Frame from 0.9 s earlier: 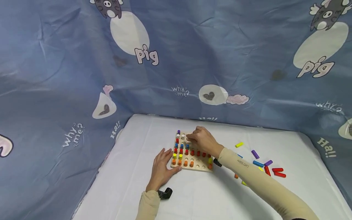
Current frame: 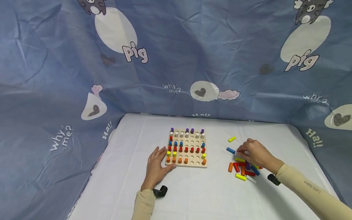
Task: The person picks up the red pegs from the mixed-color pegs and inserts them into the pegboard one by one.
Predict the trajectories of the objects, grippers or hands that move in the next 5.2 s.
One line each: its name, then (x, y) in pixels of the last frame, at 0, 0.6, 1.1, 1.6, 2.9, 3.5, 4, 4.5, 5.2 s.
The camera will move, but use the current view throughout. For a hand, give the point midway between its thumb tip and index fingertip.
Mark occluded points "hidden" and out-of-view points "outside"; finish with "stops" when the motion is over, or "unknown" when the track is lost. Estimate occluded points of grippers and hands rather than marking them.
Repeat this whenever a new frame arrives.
red wooden peg: (237, 167) (237, 167) (233, 166) (234, 167) (218, 144) (196, 134) (184, 135) (180, 139) (178, 141)
right hand: (234, 153) (230, 166) (227, 168) (229, 168) (215, 142) (194, 133) (182, 133) (176, 137) (173, 138)

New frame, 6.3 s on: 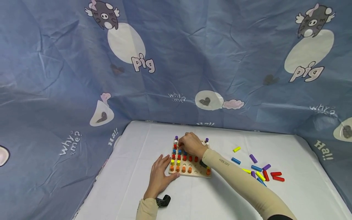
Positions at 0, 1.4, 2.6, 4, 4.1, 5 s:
red wooden peg: (247, 176) (247, 176) (246, 173) (227, 153) (223, 151) (200, 145)
right hand: (175, 148) (208, 144) (238, 177) (221, 150) (217, 148) (197, 143)

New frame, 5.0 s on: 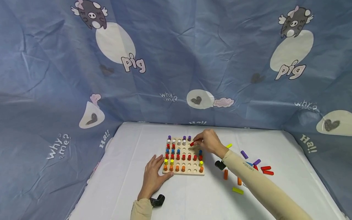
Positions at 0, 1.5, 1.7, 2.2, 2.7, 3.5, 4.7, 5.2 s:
red wooden peg: (193, 144) (181, 147) stops
right hand: (190, 142) (176, 144) (176, 144) (176, 145) (173, 147) (174, 147) (194, 142) (225, 159)

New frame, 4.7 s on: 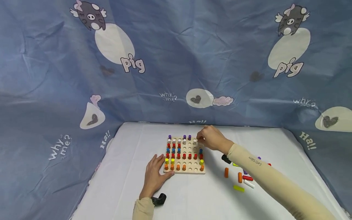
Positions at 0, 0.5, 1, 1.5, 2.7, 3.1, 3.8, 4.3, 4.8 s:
red wooden peg: (248, 178) (248, 178) hidden hidden (235, 164) (225, 154) (203, 143) (192, 142) (187, 145)
right hand: (194, 141) (225, 158) (239, 178) (239, 181) (232, 165) (222, 154) (201, 142) (190, 141) (185, 143)

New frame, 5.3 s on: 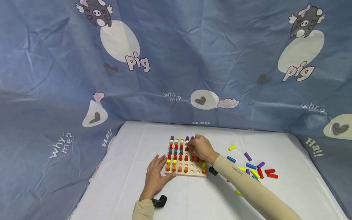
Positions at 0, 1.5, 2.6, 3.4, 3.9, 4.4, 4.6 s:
right hand: (185, 146) (184, 147) (215, 148) (260, 171) (256, 175) (256, 173) (258, 172)

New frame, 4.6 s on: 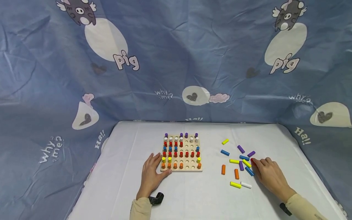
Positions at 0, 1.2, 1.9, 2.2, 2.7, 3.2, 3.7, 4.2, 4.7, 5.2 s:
red wooden peg: (253, 163) (230, 143) (200, 137) (193, 139) (189, 143) (187, 145) stops
right hand: (251, 164) (229, 143) (198, 135) (192, 138) (187, 142) (184, 144) (183, 144) (182, 144) (183, 144) (199, 139)

